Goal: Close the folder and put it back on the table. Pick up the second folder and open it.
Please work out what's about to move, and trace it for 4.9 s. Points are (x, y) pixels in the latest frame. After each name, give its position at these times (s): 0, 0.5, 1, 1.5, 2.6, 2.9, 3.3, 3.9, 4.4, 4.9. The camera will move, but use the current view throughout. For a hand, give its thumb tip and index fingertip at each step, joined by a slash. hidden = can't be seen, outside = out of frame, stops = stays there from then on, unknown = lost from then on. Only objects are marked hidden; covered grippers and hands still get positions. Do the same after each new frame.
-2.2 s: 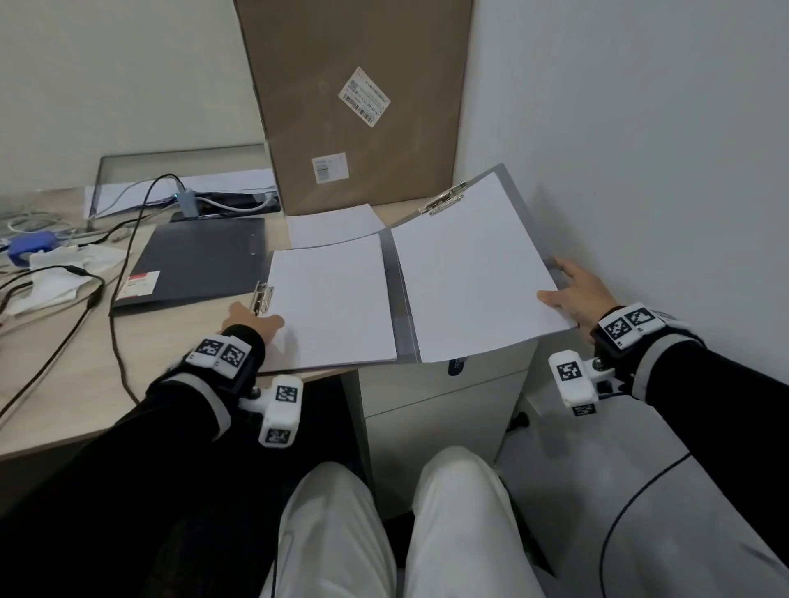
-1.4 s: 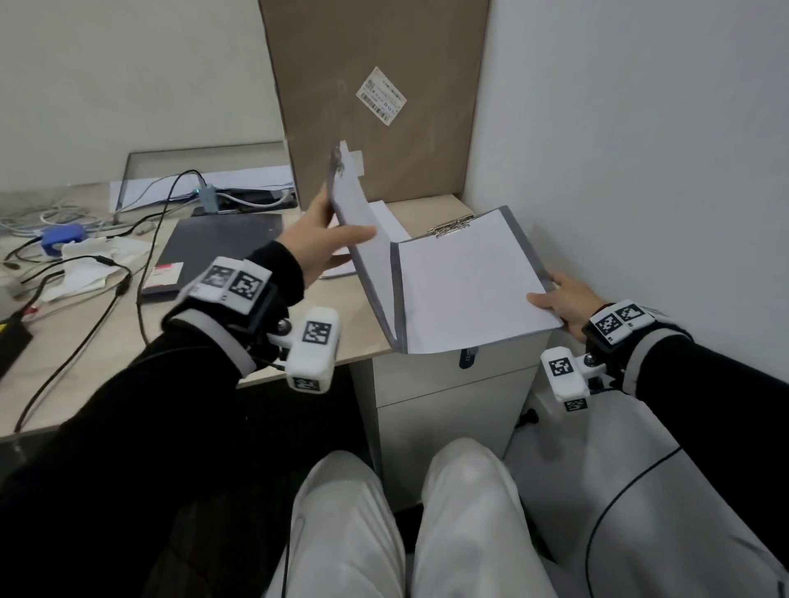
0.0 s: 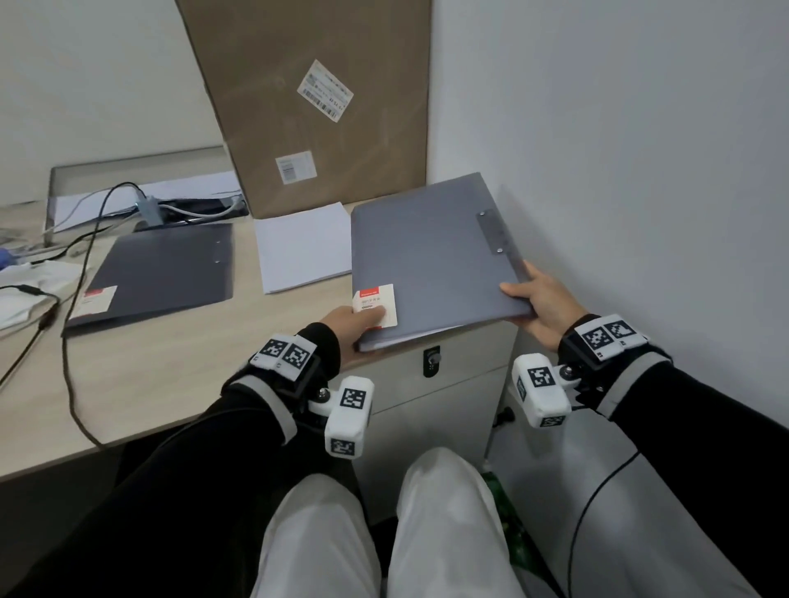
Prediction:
gray clip folder with red and white label: (432, 261) (417, 226) (417, 224) (418, 226) (435, 222) stops
gray clip folder with red and white label: (158, 274) (158, 274) (158, 274) (158, 274) (158, 274) (163, 271) (168, 261) (198, 213) (326, 208) (387, 208)
left hand: (380, 311)/(382, 316) (376, 247)/(375, 245) (391, 232)/(391, 233) (381, 242)/(383, 245) (125, 298)/(110, 299) (100, 312)/(81, 319) (95, 288)/(97, 293) (85, 268)/(106, 266) (289, 308)/(242, 251) (319, 238)/(330, 253)
right hand: (499, 287)/(492, 258) (469, 230)/(468, 221) (457, 221)/(449, 221) (453, 218)/(445, 234) (213, 279)/(226, 270) (195, 285)/(224, 270) (221, 261)/(224, 257) (271, 230)/(253, 230) (381, 226)/(370, 224) (443, 211)/(440, 206)

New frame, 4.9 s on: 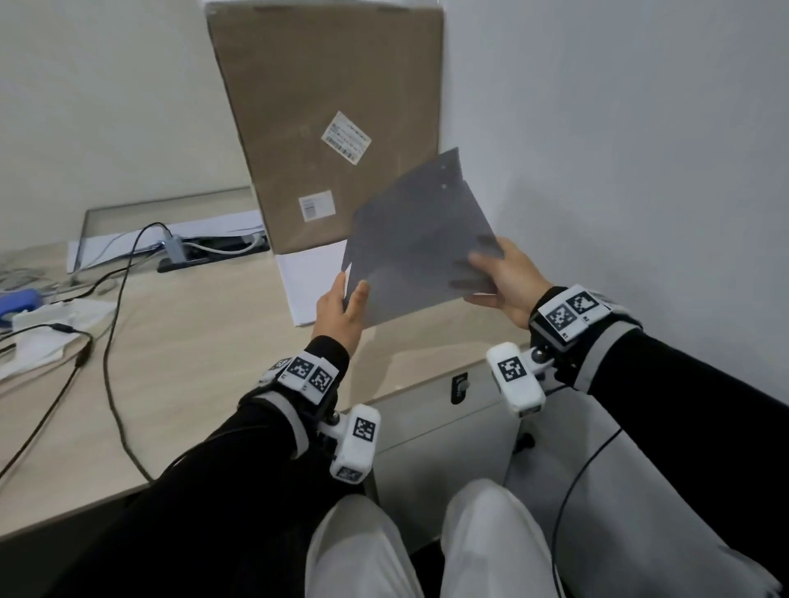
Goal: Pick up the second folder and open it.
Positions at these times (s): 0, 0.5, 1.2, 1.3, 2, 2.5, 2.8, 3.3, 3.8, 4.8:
gray clip folder with red and white label: (417, 244) (363, 266) (362, 283) (359, 293) (370, 392) (359, 406) (361, 408) (366, 422) (369, 429) (372, 418)
left hand: (367, 273)/(370, 287) (289, 270)/(334, 285) (367, 338)/(369, 370) (374, 316)/(378, 336) (405, 369)/(384, 333) (397, 391)/(388, 350) (392, 359)/(379, 342) (390, 366)/(373, 328) (386, 364)/(373, 327) (387, 359)/(372, 327)
right hand: (477, 246)/(471, 242) (494, 283)/(492, 256) (508, 303)/(502, 275) (508, 306)/(501, 279) (518, 354)/(503, 333) (518, 361)/(525, 365) (451, 322)/(449, 314) (383, 340)/(383, 304) (383, 337)/(376, 311) (435, 314)/(440, 293)

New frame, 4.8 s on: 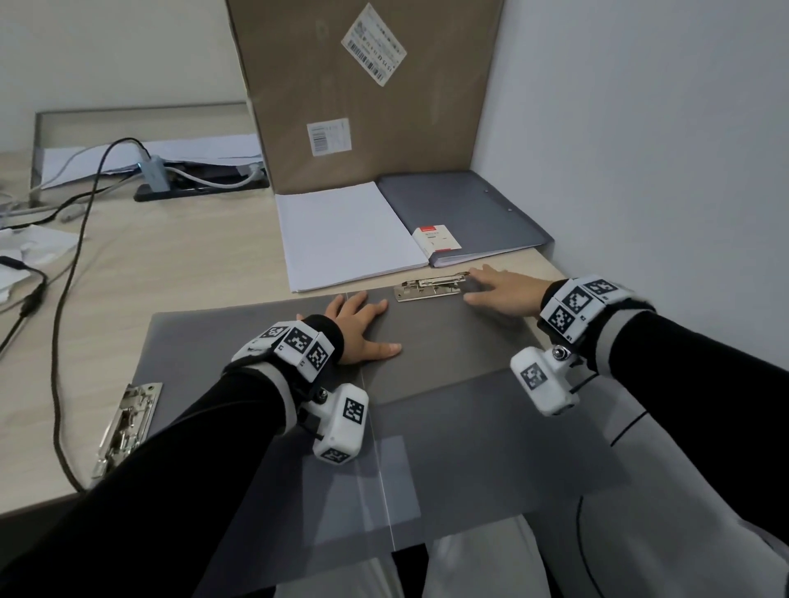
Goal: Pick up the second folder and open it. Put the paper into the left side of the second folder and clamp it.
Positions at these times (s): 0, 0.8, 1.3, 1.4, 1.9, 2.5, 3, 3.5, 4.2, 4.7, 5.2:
gray clip folder with red and white label: (374, 404) (479, 361) (485, 362) (486, 365) (478, 368) (480, 370) (480, 364) (481, 367) (450, 367) stops
left hand: (401, 350)/(384, 303) (396, 305)/(396, 287) (307, 400)/(303, 341) (313, 446)/(304, 349) (302, 447)/(308, 352) (297, 454)/(306, 354) (314, 372)/(305, 366) (283, 344)/(267, 351) (281, 260)/(282, 255) (317, 254)/(290, 248) (311, 223)/(294, 228)
right hand: (466, 298)/(472, 269) (529, 347)/(533, 307) (442, 370)/(441, 313) (429, 387)/(429, 323) (437, 399)/(428, 324) (437, 399)/(428, 324) (436, 400)/(428, 325) (433, 400)/(426, 327) (388, 279)/(402, 242) (369, 274)/(385, 248) (367, 271)/(383, 249)

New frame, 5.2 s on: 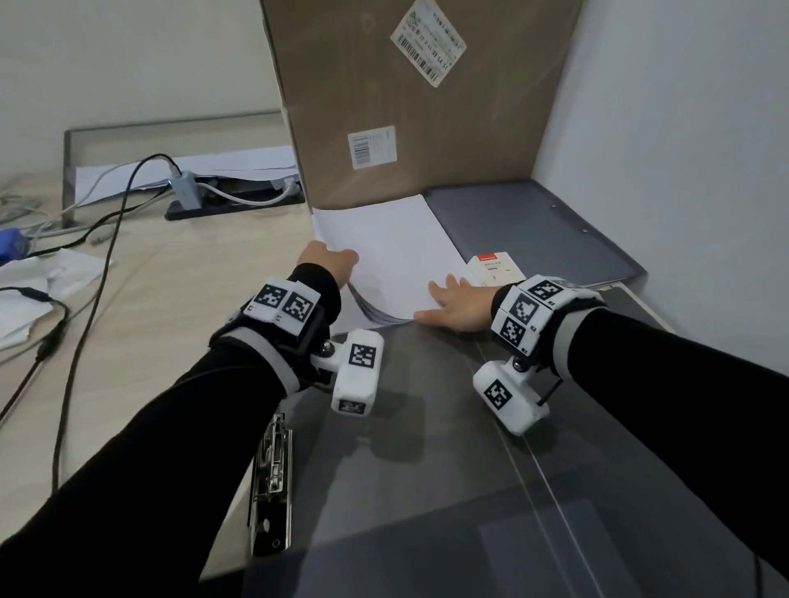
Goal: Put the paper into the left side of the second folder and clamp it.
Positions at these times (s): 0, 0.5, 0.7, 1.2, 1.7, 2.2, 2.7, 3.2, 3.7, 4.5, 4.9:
stack of white paper: (392, 256) (382, 227) (402, 210) (411, 236) (418, 388) (402, 423) (390, 454) (390, 456) (391, 461) (399, 482) (400, 481)
left hand: (352, 255)/(331, 257) (323, 268)/(326, 256) (317, 289)/(325, 257) (355, 294)/(344, 294) (264, 383)/(258, 357) (271, 427)/(259, 390) (288, 427)/(285, 411) (306, 445)/(269, 377) (319, 461)/(293, 394) (326, 456)/(299, 396) (316, 432)/(284, 369)
right hand: (416, 312)/(434, 281) (430, 265)/(448, 245) (452, 240)/(451, 239) (446, 312)/(449, 298) (476, 412)/(494, 397) (464, 463)/(482, 444) (456, 479)/(497, 444) (456, 485)/(493, 453) (453, 499)/(471, 469) (372, 505)/(384, 385) (367, 517)/(377, 390)

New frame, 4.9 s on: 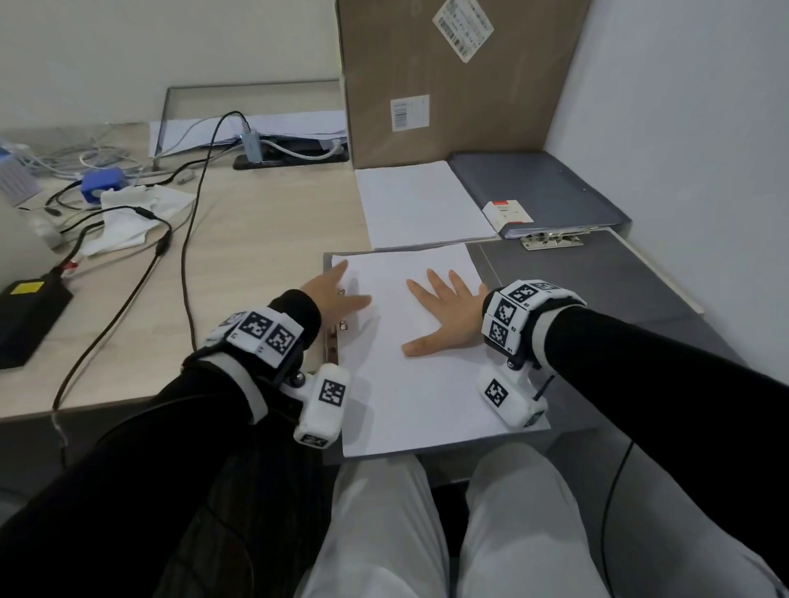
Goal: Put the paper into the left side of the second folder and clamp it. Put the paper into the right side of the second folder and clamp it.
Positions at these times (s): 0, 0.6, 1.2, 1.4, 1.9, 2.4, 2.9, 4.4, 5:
gray clip folder with red and white label: (515, 321) (515, 321) (515, 321) (515, 321) (515, 321) (515, 321) (515, 321) (482, 333) (396, 331)
stack of white paper: (425, 345) (425, 346) (424, 344) (423, 345) (426, 347) (426, 347) (426, 347) (398, 346) (313, 345)
stack of white paper: (422, 203) (422, 203) (422, 203) (422, 203) (422, 203) (417, 196) (423, 191) (551, 311) (475, 302)
left hand: (370, 296)/(344, 261) (331, 300)/(341, 286) (342, 357)/(327, 329) (347, 359)/(333, 312) (346, 286)/(334, 278) (381, 219)/(358, 222) (394, 209)/(394, 222) (471, 349)/(461, 296) (371, 283)/(366, 298)
right hand: (403, 353)/(411, 283) (403, 352)/(412, 282) (402, 352)/(411, 282) (402, 350)/(411, 282) (416, 273)/(426, 255) (443, 238)/(458, 212) (439, 243)/(451, 222) (612, 330)/(614, 323) (534, 316)/(531, 309)

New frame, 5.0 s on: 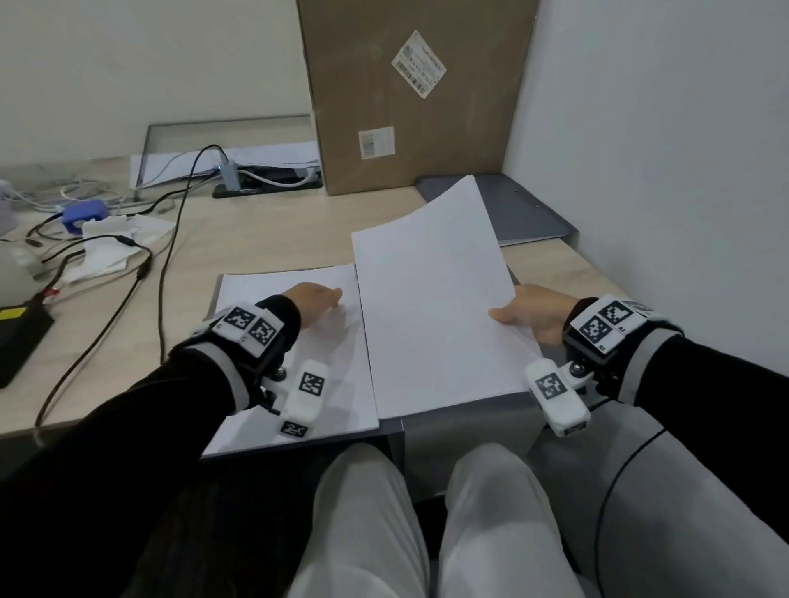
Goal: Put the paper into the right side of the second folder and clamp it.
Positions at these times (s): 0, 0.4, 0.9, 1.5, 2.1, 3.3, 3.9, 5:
gray clip folder with red and white label: (367, 339) (385, 340) (385, 340) (385, 340) (385, 340) (385, 340) (385, 339) (385, 333)
stack of white paper: (438, 308) (471, 319) (479, 340) (480, 335) (467, 336) stops
left hand: (341, 294)/(338, 309) (389, 311)/(395, 307) (394, 300)/(401, 308) (396, 305)/(379, 286) (401, 308)/(386, 308) (398, 300)/(381, 297) (464, 439)/(476, 343) (452, 281)/(448, 263)
right hand: (491, 318)/(490, 313) (523, 325)/(510, 322) (542, 332)/(545, 328) (542, 327)/(543, 325) (530, 323)/(531, 321) (542, 324)/(547, 303) (550, 417)/(540, 327) (469, 305)/(488, 260)

